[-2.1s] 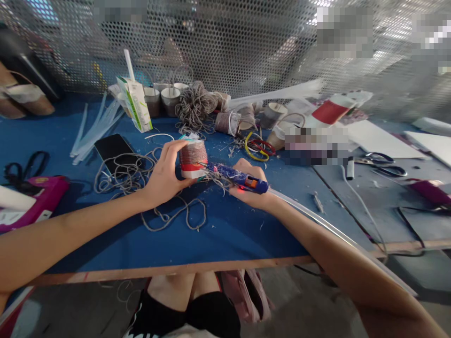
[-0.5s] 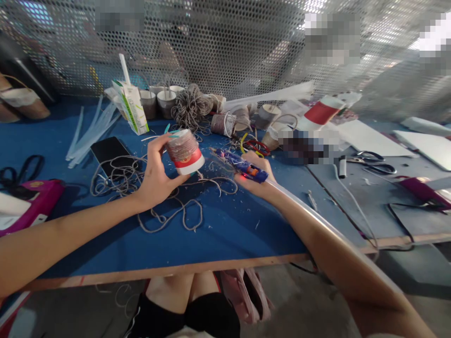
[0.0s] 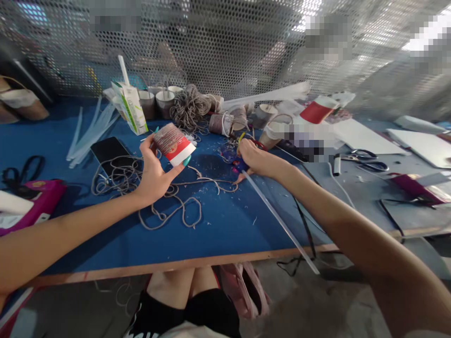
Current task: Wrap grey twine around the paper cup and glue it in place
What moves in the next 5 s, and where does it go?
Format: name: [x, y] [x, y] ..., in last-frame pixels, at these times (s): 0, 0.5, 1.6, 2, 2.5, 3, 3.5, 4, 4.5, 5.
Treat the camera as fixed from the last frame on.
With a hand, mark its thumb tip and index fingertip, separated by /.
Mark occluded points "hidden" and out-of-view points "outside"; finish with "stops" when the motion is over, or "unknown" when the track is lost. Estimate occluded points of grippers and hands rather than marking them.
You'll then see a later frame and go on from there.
twine-wrapped red and white paper cup: [174, 145] [176, 145] [190, 157] [196, 164] [200, 167] stops
blue hot glue gun with glue stick: [235, 160] [250, 168] stops
grey twine strand: [211, 180] [211, 180] [214, 177] [213, 163] [214, 172] [212, 168] [210, 165] [210, 164] [209, 162] [207, 162]
left hand: [185, 164]/[157, 135] [186, 165]/[159, 136] [194, 178]/[179, 140] [198, 186]/[188, 141] [203, 193]/[202, 143] [198, 182]/[207, 149] [198, 179]/[205, 151] [199, 180]/[205, 150] [196, 177]/[204, 148] [198, 177]/[202, 148]
right hand: [229, 177]/[235, 159] [225, 182]/[231, 176] [228, 136]/[232, 150] [216, 149]/[213, 147] [213, 161]/[206, 135] unknown

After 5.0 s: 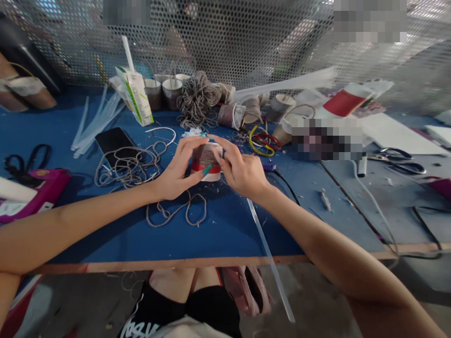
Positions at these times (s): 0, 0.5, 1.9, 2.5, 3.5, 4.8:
grey twine strand: [215, 157] [215, 156] [213, 158] [211, 155] [212, 156] [204, 181]
left hand: [205, 173]/[211, 140] [201, 172]/[209, 140] [205, 173]/[206, 144] [199, 167]/[204, 143] [194, 167]/[204, 142] [206, 183]/[204, 144]

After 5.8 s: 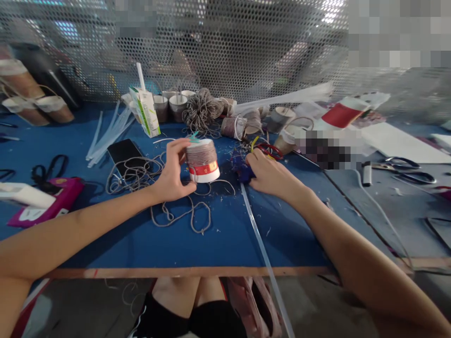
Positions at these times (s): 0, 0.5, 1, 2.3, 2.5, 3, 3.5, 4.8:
blue hot glue gun with glue stick: [242, 168] [261, 163] [247, 185] [245, 186] [246, 186] [246, 184] [248, 182] [252, 176]
left hand: [198, 180]/[193, 145] [199, 179]/[198, 145] [203, 178]/[201, 144] [203, 178]/[202, 146] [203, 177]/[202, 147] [201, 176]/[200, 147] [200, 175]/[197, 147] [202, 174]/[193, 144]
right hand: [253, 176]/[246, 167] [253, 174]/[254, 170] [238, 188]/[248, 186] [238, 188]/[251, 188] [238, 189]/[251, 188] [240, 187]/[252, 188] [243, 185]/[255, 186] [246, 180]/[259, 181]

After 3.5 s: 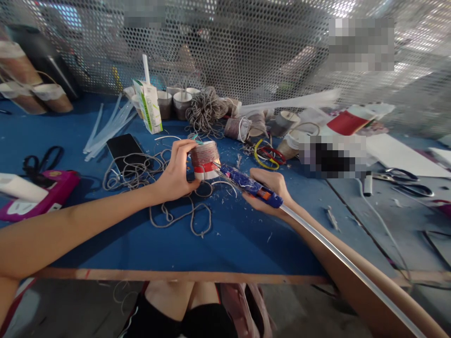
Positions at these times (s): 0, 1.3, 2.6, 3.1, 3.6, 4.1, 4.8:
blue hot glue gun with glue stick: [252, 186] [256, 179] [241, 177] stops
grey twine strand: [209, 191] [209, 191] [209, 191] [209, 191] [210, 185] [212, 183] [218, 171]
left hand: [202, 175]/[201, 146] [204, 175]/[197, 144] [202, 171]/[208, 147] [202, 170]/[197, 137] [210, 179]/[203, 140] [205, 176]/[198, 139] [207, 184]/[205, 144]
right hand: [245, 189]/[259, 191] [249, 184]/[263, 186] [237, 209]/[225, 168] [222, 214]/[220, 192] [223, 203]/[218, 192] [249, 168]/[243, 175] [260, 169]/[250, 182]

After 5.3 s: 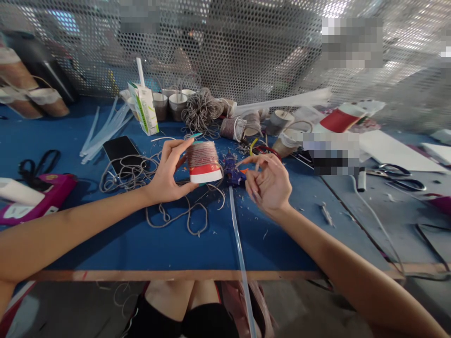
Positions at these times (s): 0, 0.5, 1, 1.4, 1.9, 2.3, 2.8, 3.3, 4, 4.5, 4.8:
twine-wrapped red and white paper cup: [204, 162] [212, 174] [206, 166] [207, 167] [206, 166] [206, 167] [205, 165] [214, 176] [200, 167] [199, 163] [201, 163]
blue hot glue gun with glue stick: [234, 174] [234, 174] [234, 174] [234, 174] [234, 174] [234, 174] [234, 174] [234, 174] [234, 174] [236, 176] [249, 157]
grey twine strand: [221, 176] [221, 176] [221, 179] [217, 176] [221, 188] [218, 178] [203, 187] stops
left hand: [202, 186]/[195, 139] [203, 196]/[205, 153] [204, 184]/[203, 146] [203, 185]/[202, 148] [203, 183]/[202, 146] [202, 181]/[205, 149] [200, 183]/[197, 146] [203, 198]/[208, 153] [196, 180]/[204, 148] [198, 175]/[199, 139] [201, 177]/[201, 144]
right hand: [261, 157]/[260, 166] [221, 197]/[247, 174] [234, 196]/[251, 186] [244, 178]/[251, 182] [264, 163]/[268, 177] [234, 187]/[244, 189] [258, 164]/[263, 175] [220, 200]/[246, 174] [235, 176]/[244, 167] [247, 185]/[244, 172] [249, 172]/[250, 165]

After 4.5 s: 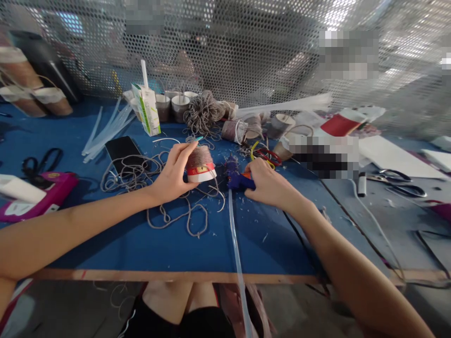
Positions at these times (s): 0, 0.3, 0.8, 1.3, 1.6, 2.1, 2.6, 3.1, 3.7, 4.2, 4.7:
blue hot glue gun with glue stick: [237, 178] [250, 159] [248, 187] [242, 188] [241, 188] [243, 186] [247, 184] [250, 180] [240, 176] [234, 170] [234, 170]
grey twine strand: [214, 189] [214, 189] [214, 189] [214, 189] [214, 189] [214, 189] [214, 189] [214, 189] [214, 189] [206, 184] [225, 175]
left hand: [199, 176]/[201, 141] [202, 179]/[203, 146] [202, 177]/[195, 145] [201, 176]/[194, 145] [201, 177]/[195, 145] [198, 175]/[193, 145] [198, 174]/[190, 144] [200, 174]/[188, 144] [200, 175]/[191, 142] [202, 180]/[188, 138] [200, 184]/[196, 145]
right hand: [247, 187]/[245, 175] [250, 175]/[251, 167] [235, 192]/[245, 192] [236, 194]/[245, 194] [235, 194]/[249, 196] [239, 192]/[249, 194] [241, 190]/[252, 194] [246, 186]/[257, 190] [241, 186]/[249, 172] [243, 194]/[232, 194] [263, 161]/[254, 178]

